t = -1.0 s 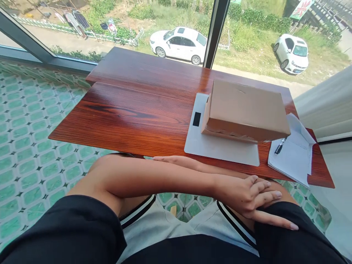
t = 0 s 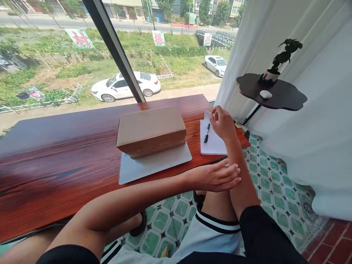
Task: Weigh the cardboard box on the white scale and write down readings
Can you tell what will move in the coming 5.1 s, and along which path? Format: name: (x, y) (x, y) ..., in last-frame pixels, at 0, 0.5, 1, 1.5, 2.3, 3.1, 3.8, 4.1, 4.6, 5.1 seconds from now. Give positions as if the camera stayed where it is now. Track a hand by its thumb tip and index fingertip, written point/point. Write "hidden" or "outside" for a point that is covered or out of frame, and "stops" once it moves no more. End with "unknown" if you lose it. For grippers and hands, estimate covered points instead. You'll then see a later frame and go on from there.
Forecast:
black pen: (207, 133) (206, 133) (207, 127) (219, 123) (217, 123) (218, 122) (217, 122) (218, 122) (221, 122) (203, 132)
left hand: (227, 183)/(239, 180) (219, 165)/(222, 163) (217, 168)/(224, 162) stops
right hand: (211, 114)/(211, 116) (211, 130)/(205, 128) (207, 124)/(207, 124) (207, 121)/(212, 127) (206, 122)/(210, 128) (207, 122)/(211, 128) (207, 122)/(210, 128) (208, 122)/(211, 128) (210, 120)/(213, 127) (206, 125)/(202, 122)

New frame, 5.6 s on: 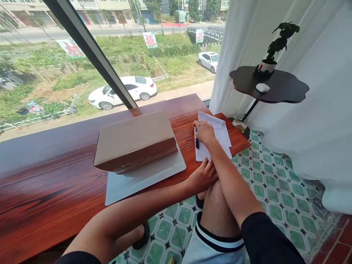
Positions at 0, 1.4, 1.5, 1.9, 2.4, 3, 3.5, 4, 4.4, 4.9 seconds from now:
brown cardboard box: (135, 142) (135, 142) (135, 142) (135, 142) (135, 142) (134, 143) (131, 143) (106, 141) (17, 155) outside
left hand: (215, 176)/(220, 168) (104, 185)/(114, 173) (95, 182)/(101, 170) (90, 172)/(85, 157) (104, 166)/(103, 148) (112, 163)/(106, 145) (109, 163)/(103, 146) (83, 168)/(76, 146) outside outside
right hand: (199, 128)/(194, 126) (182, 123)/(178, 123) (182, 122)/(179, 121) (177, 111)/(178, 109) (173, 125)/(175, 119) (166, 132)/(169, 124) (165, 131)/(169, 122) (147, 132)/(155, 122) (92, 143)/(113, 126) (36, 169)/(64, 149)

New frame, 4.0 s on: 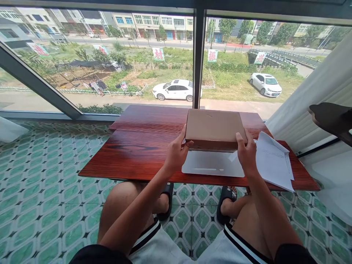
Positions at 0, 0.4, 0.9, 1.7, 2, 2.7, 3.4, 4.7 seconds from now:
brown cardboard box: (215, 129) (188, 120) (156, 125) (153, 134) (155, 135) (155, 135) (153, 132) (197, 125)
left hand: (192, 140)/(189, 124) (167, 127)/(160, 113) (132, 123)/(131, 118) (134, 135)/(131, 130) (133, 135)/(130, 129) (137, 133)/(131, 128) (136, 131)/(131, 128) (168, 128)/(174, 119)
right hand: (238, 133)/(237, 127) (210, 127)/(214, 120) (176, 130)/(181, 124) (170, 137)/(175, 130) (172, 136)/(178, 128) (175, 134)/(178, 128) (173, 134)/(175, 125) (226, 130)/(221, 124)

